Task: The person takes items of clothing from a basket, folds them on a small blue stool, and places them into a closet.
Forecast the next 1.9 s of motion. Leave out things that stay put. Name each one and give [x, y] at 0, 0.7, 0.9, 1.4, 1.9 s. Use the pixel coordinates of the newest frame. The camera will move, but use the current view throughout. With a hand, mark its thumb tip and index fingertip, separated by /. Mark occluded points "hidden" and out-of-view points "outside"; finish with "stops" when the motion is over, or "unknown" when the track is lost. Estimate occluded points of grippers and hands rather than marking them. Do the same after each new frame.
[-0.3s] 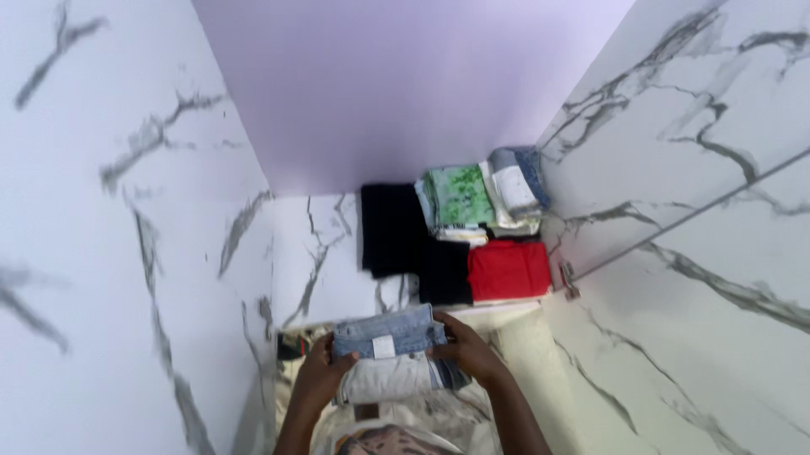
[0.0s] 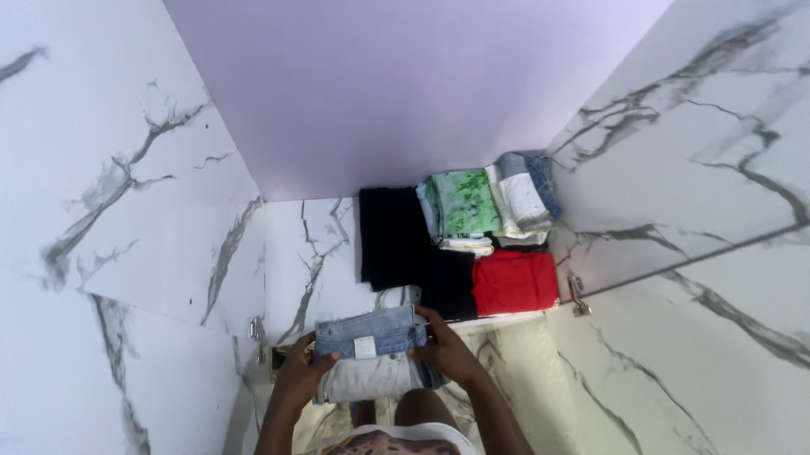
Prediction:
folded blue and white denim garment: [372, 354] [368, 280] [383, 266] [380, 274] [392, 268]
left hand: [337, 353]/[318, 335] [376, 304]/[384, 303] [402, 299]/[412, 304] [371, 270]/[340, 266] [392, 281]/[360, 287]
right hand: [411, 355]/[412, 308] [357, 270]/[349, 266] [355, 273]/[338, 267] [398, 292]/[418, 281] [401, 279]/[413, 255]

